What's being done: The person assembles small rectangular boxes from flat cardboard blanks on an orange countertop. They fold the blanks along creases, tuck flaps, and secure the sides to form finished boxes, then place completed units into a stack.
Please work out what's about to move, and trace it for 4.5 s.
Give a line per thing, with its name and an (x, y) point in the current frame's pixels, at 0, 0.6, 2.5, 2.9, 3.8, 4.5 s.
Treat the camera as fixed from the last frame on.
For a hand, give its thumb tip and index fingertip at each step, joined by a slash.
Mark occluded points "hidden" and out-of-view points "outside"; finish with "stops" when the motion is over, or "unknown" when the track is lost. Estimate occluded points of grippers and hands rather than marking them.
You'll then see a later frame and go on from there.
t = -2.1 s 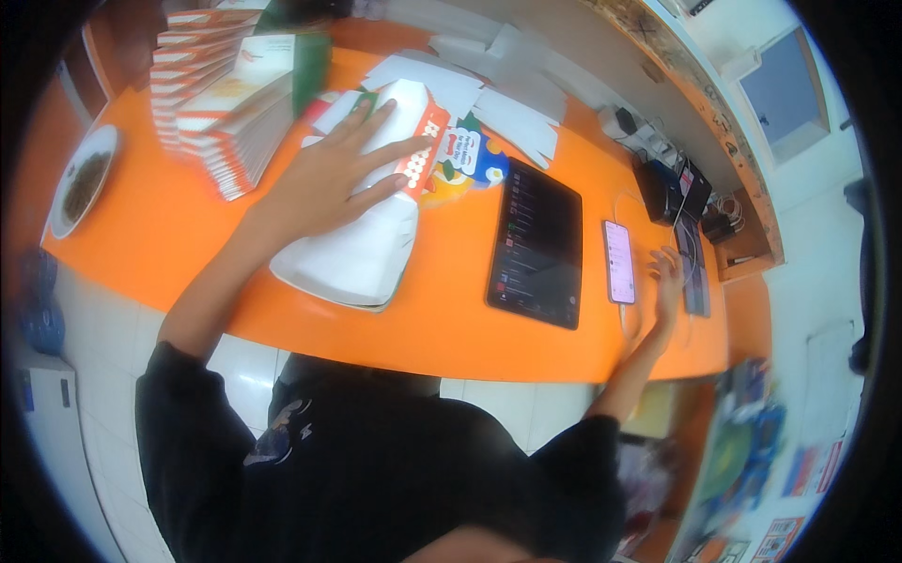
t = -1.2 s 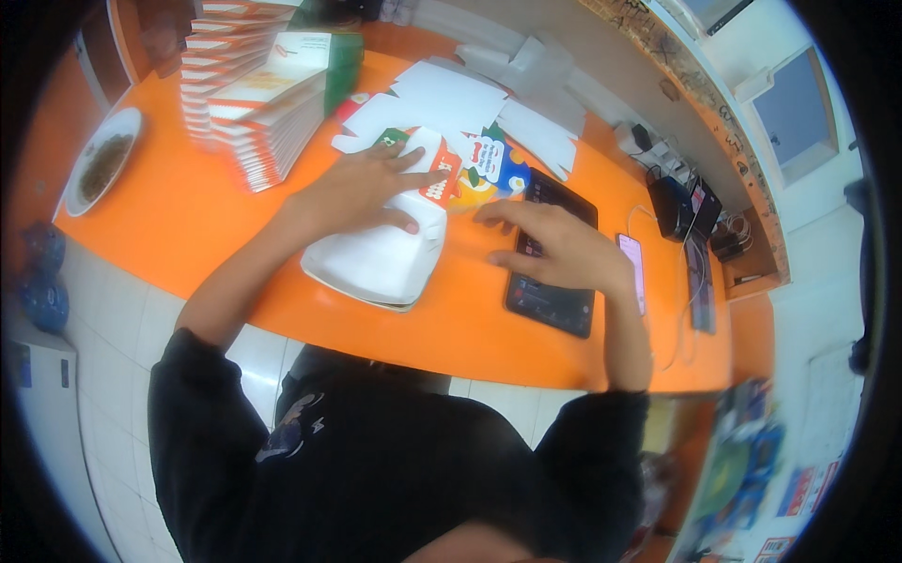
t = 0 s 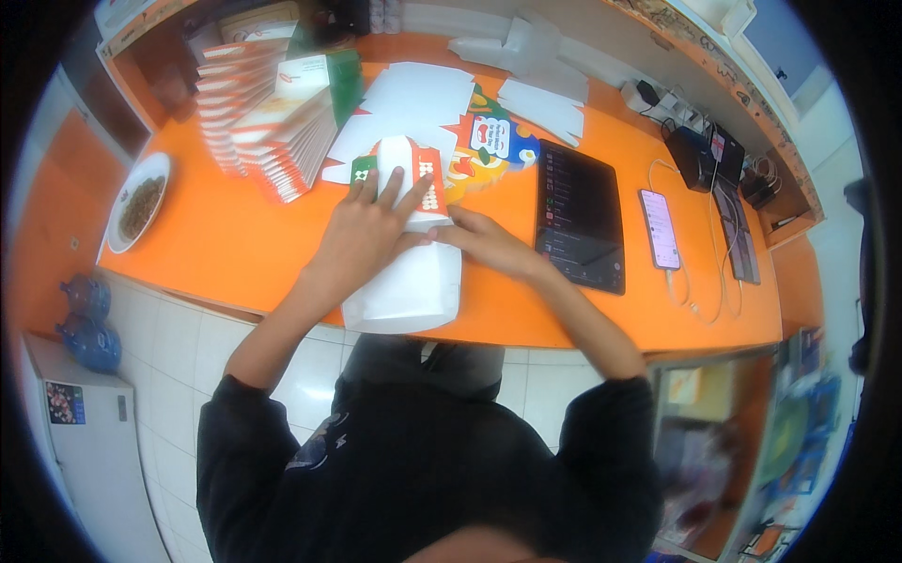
small stack of nested printed boxes: (404, 236) (403, 234) (378, 302) (348, 233) (391, 258) (401, 314)
left hand: (421, 235)/(426, 174) (416, 239)/(424, 179) (425, 285)/(349, 210) (430, 299)/(369, 214) (416, 317)/(440, 213) (426, 277)/(485, 230)
right hand: (430, 228)/(427, 225) (432, 235)/(428, 227) (415, 360)/(371, 270) (464, 265)/(490, 214) (493, 214)/(565, 147) (481, 266)/(549, 174)

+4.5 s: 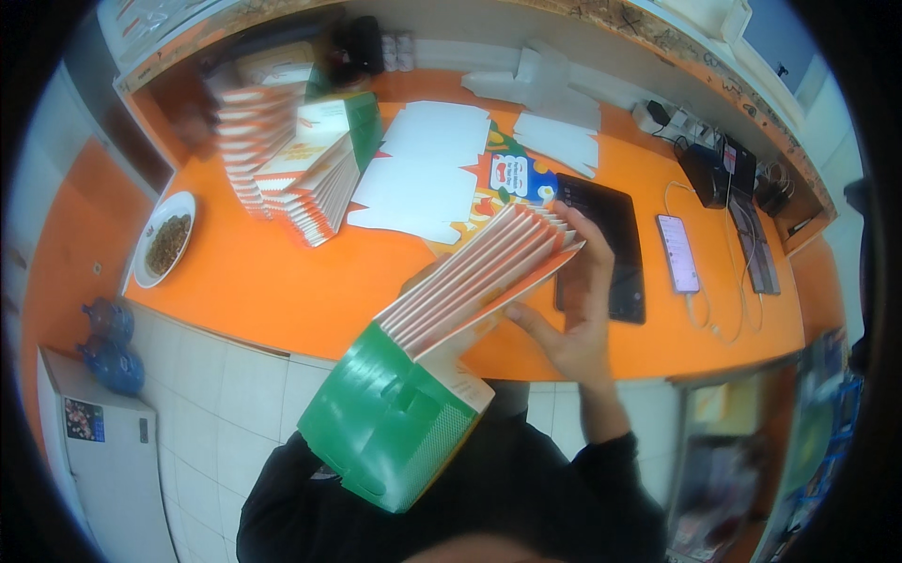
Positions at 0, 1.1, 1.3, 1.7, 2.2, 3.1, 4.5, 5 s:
small stack of nested printed boxes: (430, 359) (464, 396) (459, 398) (454, 401) (444, 380) (336, 159) (326, 122) (326, 125)
left hand: (453, 325)/(507, 276) (495, 366)/(505, 299) (492, 364)/(505, 302) (493, 360)/(508, 304) (469, 333)/(469, 263) (243, 146)/(278, 127) (300, 147)/(296, 135) (309, 161)/(296, 140)
right hand: (504, 310)/(566, 219) (506, 303)/(555, 263) (497, 307)/(553, 271) (521, 355)/(546, 286) (516, 314)/(539, 257) (399, 212)/(414, 194) (342, 152)/(354, 153) (336, 165)/(360, 155)

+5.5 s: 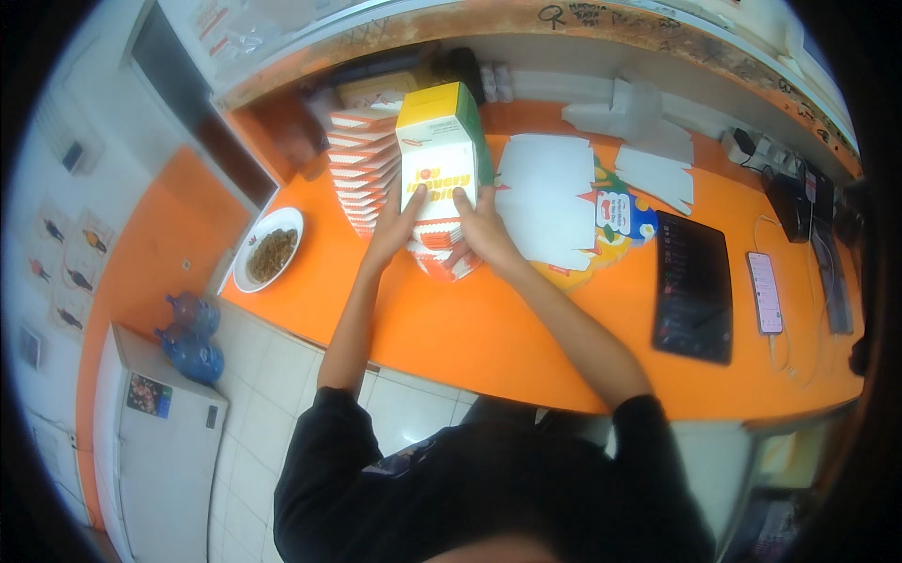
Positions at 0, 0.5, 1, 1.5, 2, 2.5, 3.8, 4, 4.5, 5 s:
small stack of nested printed boxes: (441, 159) (440, 162) (447, 167) (447, 165) (451, 169) (440, 159) (432, 143) stops
fanned stack of nested printed boxes: (364, 162) (364, 162) (364, 162) (364, 162) (364, 162) (364, 162) (379, 167) (379, 160) (388, 144) (381, 174)
left hand: (418, 185)/(411, 173) (378, 180)/(406, 169) (417, 199)/(410, 175) (426, 211)/(430, 182) (461, 233)/(450, 202) (458, 231)/(439, 191) (378, 209)/(376, 186) (391, 180)/(383, 161) (398, 167)/(385, 153) (398, 212)/(376, 182)
right hand: (455, 191)/(474, 185) (451, 191)/(454, 187) (447, 194)/(449, 219) (457, 203)/(463, 179) (469, 209)/(465, 197) (508, 276)/(509, 251) (591, 428)/(596, 378) (598, 438)/(609, 384) (636, 429)/(643, 348) (693, 422)/(680, 332)

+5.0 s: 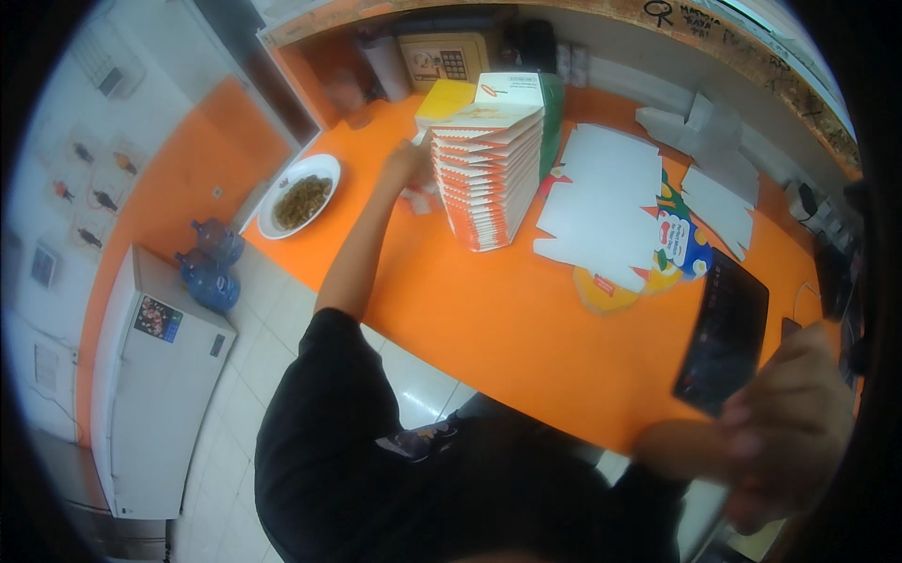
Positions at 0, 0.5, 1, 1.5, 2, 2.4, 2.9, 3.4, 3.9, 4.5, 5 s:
fanned stack of nested printed boxes: (433, 135) (387, 246) (389, 272) (386, 278) (371, 284) (375, 284) (379, 278) (384, 269) (384, 287) (377, 299) (375, 260)
left hand: (444, 178)/(426, 142) (407, 297)/(376, 245) (402, 319)/(371, 271) (367, 308)/(341, 283) (381, 359)/(309, 315) (388, 345)/(315, 279) (382, 324)/(341, 289) (381, 321)/(372, 266) (378, 356)/(355, 313) (388, 351)/(355, 328) (366, 323)/(342, 289)
right hand: (696, 532)/(725, 447) (408, 233)/(396, 217) (371, 203)/(380, 192) (374, 203)/(384, 193) (375, 200)/(383, 190) (371, 207)/(377, 196) (373, 209)/(376, 201) (375, 216)/(375, 204) (378, 213)/(379, 200) (384, 212)/(386, 206) (402, 261)/(396, 237)

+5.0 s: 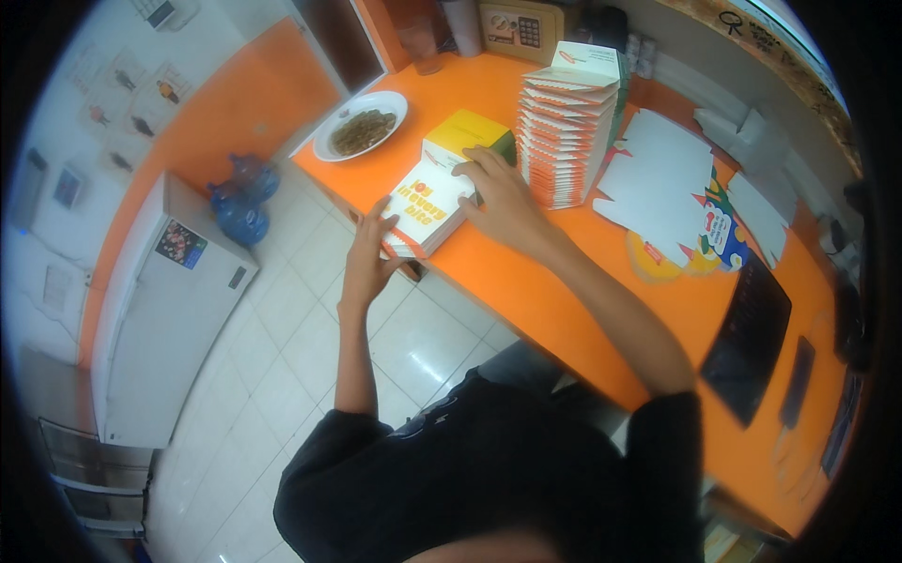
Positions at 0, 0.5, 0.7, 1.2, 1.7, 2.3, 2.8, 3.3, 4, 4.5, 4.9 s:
small stack of nested printed boxes: (576, 77) (575, 79) (574, 93) (568, 111) (541, 153) (539, 153) (544, 153) (548, 139) (540, 142) stops
neat stack of nested printed boxes: (567, 159) (557, 170) (564, 170) (552, 184) (514, 233) (509, 242) (526, 238) (528, 232) (516, 226) stops
fanned stack of nested printed boxes: (445, 183) (459, 168) (463, 165) (457, 162) (434, 152) stops
pile of flat white box blanks: (657, 183) (657, 183) (657, 183) (657, 183) (657, 183) (657, 183) (657, 183) (655, 179) (664, 269) (655, 269) (645, 256)
left hand: (411, 256)/(394, 217) (432, 237)/(408, 174) (436, 232)/(413, 175) (431, 192)/(412, 167) (441, 183)/(428, 169) (448, 178)/(440, 153) (496, 234)/(502, 190) (511, 238)/(517, 185) (607, 328)/(633, 320) (584, 347)/(599, 343) (585, 347)/(593, 339)
right hand: (464, 196)/(462, 172) (539, 100)/(563, 64) (544, 135)/(571, 100) (546, 186)/(562, 141) (512, 252)/(520, 207) (517, 247)/(519, 216) (633, 193)/(649, 165) (620, 235)/(637, 192) (668, 320)/(663, 309) (727, 209)/(747, 160) (727, 206)/(738, 154)

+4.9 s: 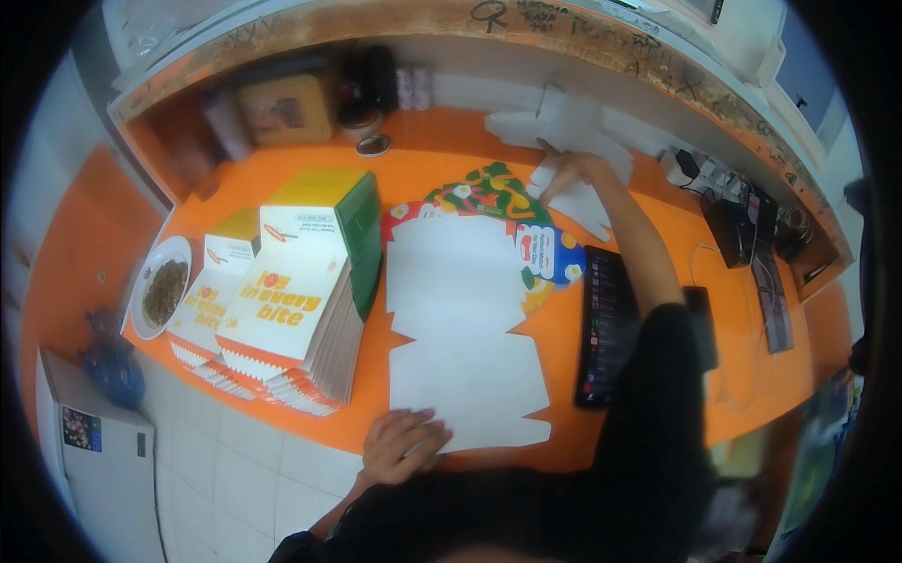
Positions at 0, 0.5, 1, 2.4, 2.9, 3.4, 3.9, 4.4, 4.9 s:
pile of flat white box blanks: (459, 332) (458, 330) (456, 334) (450, 347) (456, 372) (487, 429) (470, 404) stops
bunch of partly folded box blanks: (574, 152) (564, 147) (577, 133) (618, 529) (440, 525) (441, 540) (449, 525) (456, 523) (453, 533)
left hand: (442, 438)/(444, 431) (441, 440)/(442, 432) (440, 437)/(446, 426) (441, 407)/(441, 392) (400, 445)/(397, 418) (452, 505)/(461, 503) (435, 501)/(428, 492) (424, 472)/(419, 454) (439, 479)/(445, 468)
right hand: (548, 207)/(546, 144) (538, 189)/(550, 173) (583, 158)/(584, 155) outside (454, 559)/(449, 552) outside/(440, 542) (457, 513)/(461, 486) (483, 461)/(490, 447) (452, 471)/(457, 465)

